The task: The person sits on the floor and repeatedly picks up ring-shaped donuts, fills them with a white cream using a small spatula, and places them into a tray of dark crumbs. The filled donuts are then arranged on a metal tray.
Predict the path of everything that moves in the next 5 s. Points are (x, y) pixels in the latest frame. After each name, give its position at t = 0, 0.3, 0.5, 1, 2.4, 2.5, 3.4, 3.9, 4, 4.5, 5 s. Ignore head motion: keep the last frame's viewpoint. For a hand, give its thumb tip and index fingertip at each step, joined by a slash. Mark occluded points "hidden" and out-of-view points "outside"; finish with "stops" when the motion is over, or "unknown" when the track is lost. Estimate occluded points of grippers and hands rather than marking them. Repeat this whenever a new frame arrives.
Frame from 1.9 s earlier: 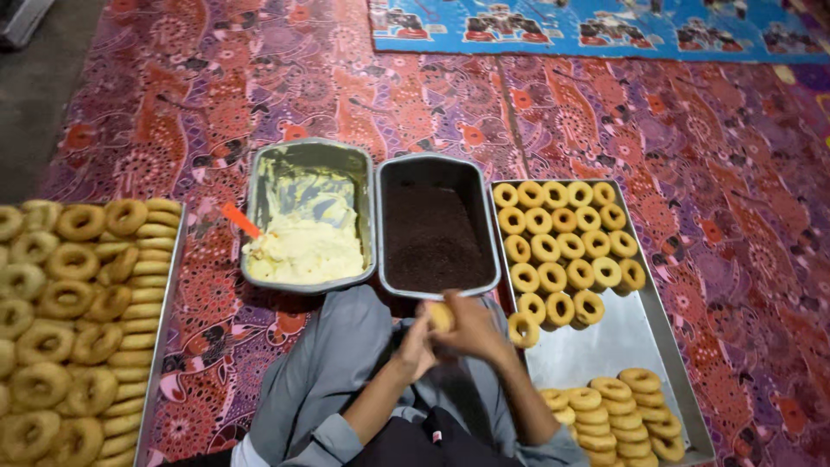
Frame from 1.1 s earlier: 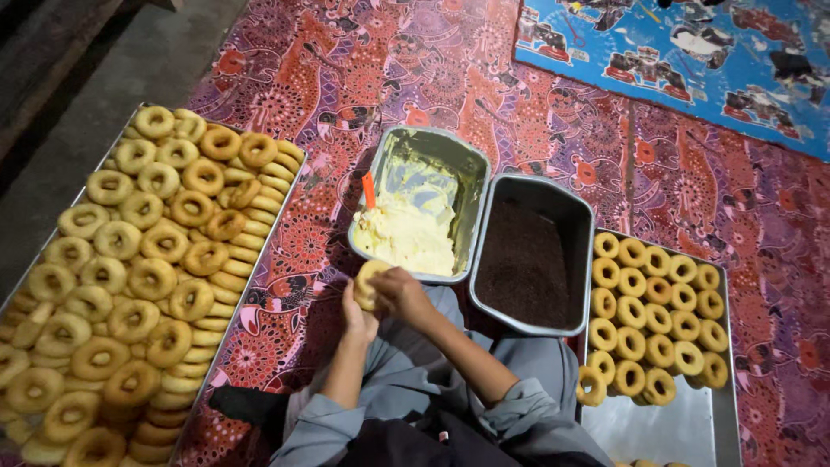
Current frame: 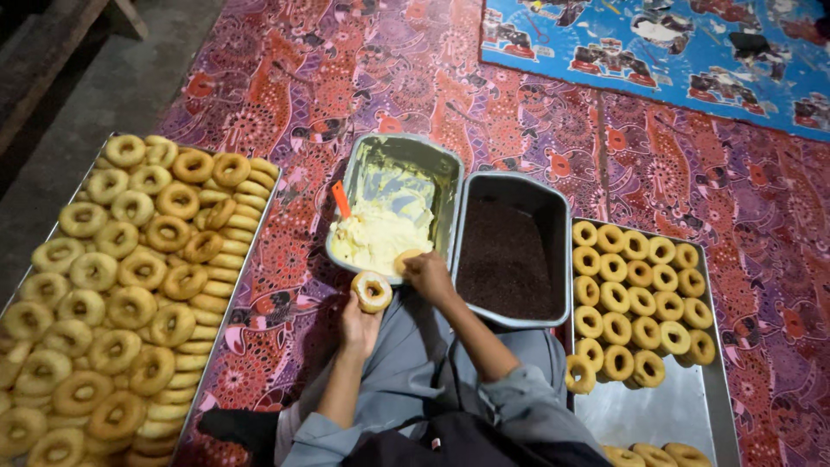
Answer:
golden ring donut: (371, 292) (389, 288) (440, 281) (485, 273) hidden hidden hidden hidden hidden hidden hidden
golden ring donut: (410, 262) (425, 281) (510, 286) (533, 286) (673, 354) (670, 369) stops
golden ring donut: (578, 375) (578, 375) (578, 375) (578, 375) (572, 363) (572, 370) (582, 354) stops
golden ring donut: hidden hidden hidden hidden hidden hidden (462, 338) (375, 317) (361, 310) (356, 299) (354, 293)
golden ring donut: hidden hidden hidden hidden hidden hidden (492, 334) (395, 297) (395, 262) (375, 260) (398, 255)
left hand: (351, 291)/(367, 278) (371, 285)/(388, 275) (428, 280)/(438, 277) (481, 269)/(484, 273) (571, 369)/(563, 350) (572, 369)/(565, 351) (454, 316)/(465, 314) (367, 315)/(365, 310) (343, 308)/(352, 297) (333, 294)/(350, 286) (333, 294)/(350, 282)
right hand: (403, 271)/(401, 259) (430, 300)/(426, 288) (503, 288)/(507, 286) (546, 289)/(541, 276) (680, 356)/(669, 355) (699, 369)/(686, 379) (500, 329)/(500, 309) (403, 298)/(405, 285) (395, 273)/(399, 258) (373, 273)/(372, 260) (389, 267)/(389, 254)

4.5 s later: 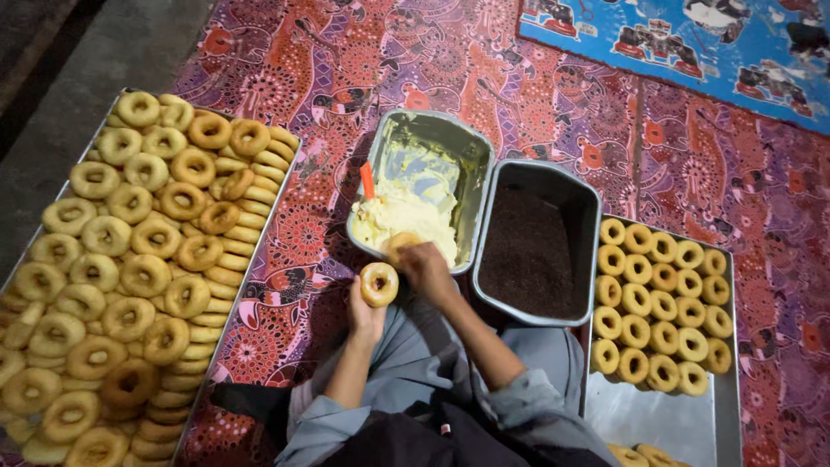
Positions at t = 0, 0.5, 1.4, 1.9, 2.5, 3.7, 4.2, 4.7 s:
golden ring donut: (377, 284) (378, 278) (419, 280) (518, 276) (513, 272) hidden hidden hidden
golden ring donut: (403, 246) (426, 242) (473, 278) (551, 279) (535, 263) (723, 379) stops
left hand: (354, 278)/(371, 270) (356, 279)/(374, 266) (400, 272)/(420, 264) (516, 294)/(508, 283) (509, 267)/(523, 266) (487, 265)/(488, 256) (480, 279)/(484, 268) (468, 304)/(482, 303)
right hand: (401, 261)/(401, 247) (417, 254)/(418, 240) (468, 299)/(468, 282) (557, 284)/(557, 280) (557, 280)/(574, 265) (738, 379)/(727, 396) (603, 453)/(613, 448) (493, 352)/(502, 313)

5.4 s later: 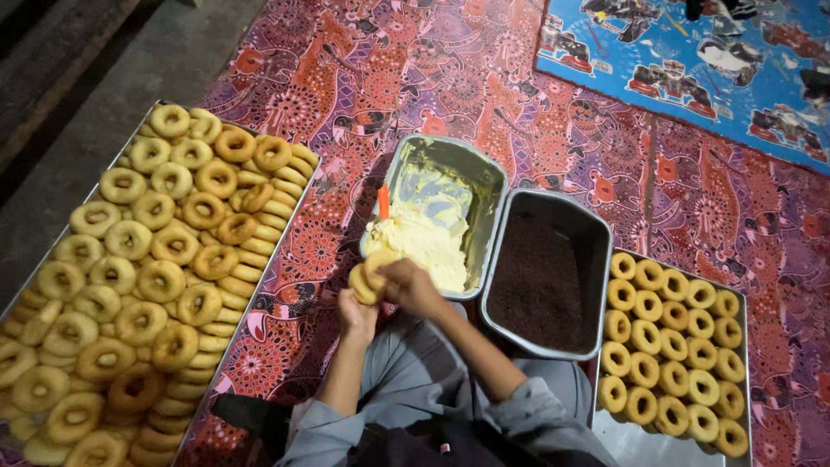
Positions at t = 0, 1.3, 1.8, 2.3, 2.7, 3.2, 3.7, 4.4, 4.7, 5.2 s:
golden ring donut: (364, 285) (434, 293) (519, 312) (515, 297) (581, 364) hidden hidden hidden hidden hidden
golden ring donut: (381, 269) (456, 289) (568, 309) (540, 290) (594, 368) (611, 417) (610, 426) stops
golden ring donut: hidden hidden hidden hidden hidden hidden hidden (500, 358) (399, 315) (357, 314)
golden ring donut: hidden hidden hidden hidden hidden hidden hidden (532, 346) (420, 288) (445, 238)
golden ring donut: hidden hidden hidden hidden hidden hidden hidden (519, 355) (486, 324) (441, 279)
left hand: (349, 285)/(366, 272) (422, 281)/(437, 272) (521, 316)/(522, 303) (507, 290)/(521, 286) (522, 303)/(514, 280) (490, 306)/(486, 281) (494, 316)/(488, 290) (497, 336)/(498, 321) (384, 296)/(400, 284) (334, 299)/(360, 296)
right hand: (387, 289)/(382, 273) (460, 315)/(459, 302) (578, 314)/(573, 302) (564, 313)/(570, 300) (600, 376)/(596, 364) (615, 412)/(611, 415) outside (533, 354)/(540, 326) (428, 301)/(427, 288) (445, 244)/(449, 234)

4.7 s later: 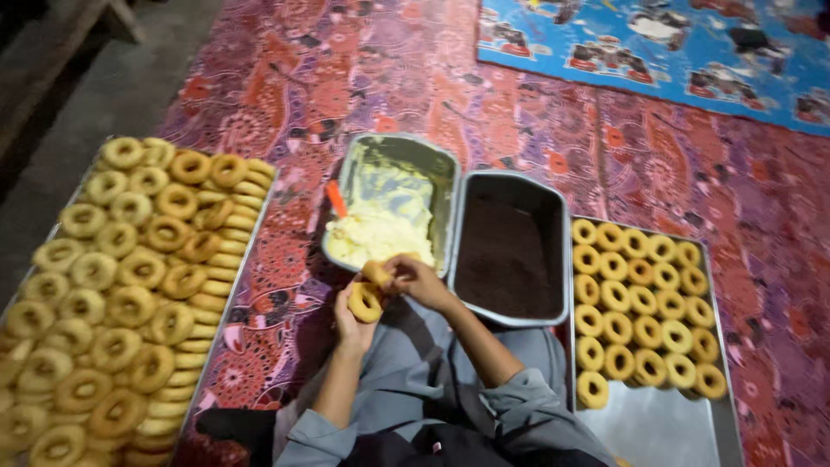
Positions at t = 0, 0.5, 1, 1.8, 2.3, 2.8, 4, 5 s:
golden ring donut: (364, 304) (325, 309) (328, 290) (337, 279) (360, 276) (463, 281) (570, 323) hidden
golden ring donut: (379, 274) (391, 219) (315, 256) (327, 238) (375, 238) (513, 268) (599, 313) (638, 397)
golden ring donut: (444, 297) (396, 261) stops
left hand: (346, 286)/(362, 273) (300, 297)/(327, 291) (306, 283)/(328, 271) (311, 277)/(332, 265) (338, 272)/(356, 257) (461, 281)/(464, 279) (492, 284)/(493, 274) (392, 261)/(385, 257)
right hand: (388, 285)/(387, 272) (402, 230)/(405, 219) (343, 280)/(336, 268) (352, 261)/(345, 244) (383, 263)/(381, 247) (500, 284)/(501, 272) (583, 320)/(582, 316) (625, 383)/(635, 399)

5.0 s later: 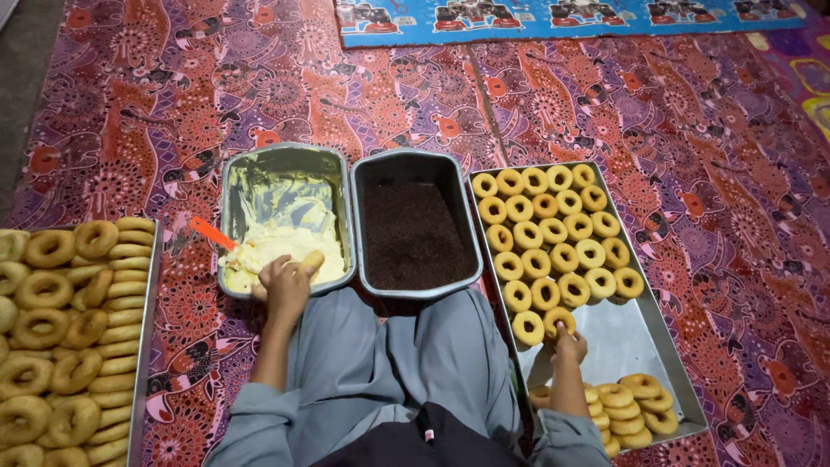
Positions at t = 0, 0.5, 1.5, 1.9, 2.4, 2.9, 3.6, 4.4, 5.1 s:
golden ring donut: (309, 266) (336, 257) (381, 289) (378, 299) (371, 303) (365, 297) (356, 295) stops
golden ring donut: hidden hidden (532, 332) (457, 311) (391, 303) (403, 296) (438, 301) (424, 321) (448, 329)
left hand: (309, 270)/(302, 269) (312, 256)/(329, 251) (358, 288)/(380, 284) (359, 304)/(379, 294) (369, 315)/(380, 302) (359, 306)/(369, 293) (357, 314)/(359, 293) (347, 309)/(356, 291) (342, 309)/(352, 293)
right hand: (559, 313)/(574, 324) (542, 366)/(563, 365) (553, 331)/(545, 319) (493, 302)/(470, 292) (402, 339)/(387, 320) (409, 326)/(390, 315) (474, 290)/(449, 288) (438, 335)/(426, 311) (486, 305)/(450, 306)

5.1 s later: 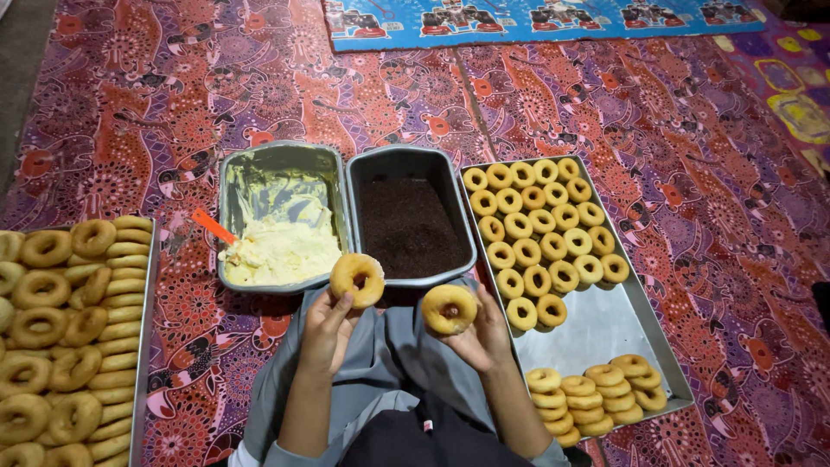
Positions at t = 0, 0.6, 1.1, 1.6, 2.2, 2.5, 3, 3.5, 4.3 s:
golden ring donut: (357, 280) (391, 285) (412, 274) (345, 276) (352, 271) (336, 265) (389, 264) (383, 271) (378, 264)
golden ring donut: (449, 310) (488, 318) (479, 299) (421, 240) (418, 250) (373, 254) (323, 266) (323, 270) (330, 283)
left hand: (346, 293)/(356, 280) (377, 291)/(389, 282) (395, 281)/(407, 270) (328, 282)/(337, 271) (328, 265)/(347, 257) (316, 261)/(336, 254) (292, 264)/(317, 251) (322, 268)/(322, 255) (336, 281)/(322, 274)
right hand: (484, 286)/(450, 288) (511, 310)/(501, 309) (486, 289)/(491, 277) (422, 229)/(416, 229) (442, 241)/(424, 238) (382, 275)/(378, 248) (409, 263)/(393, 247) (406, 274)/(393, 259) (386, 280)/(397, 257)

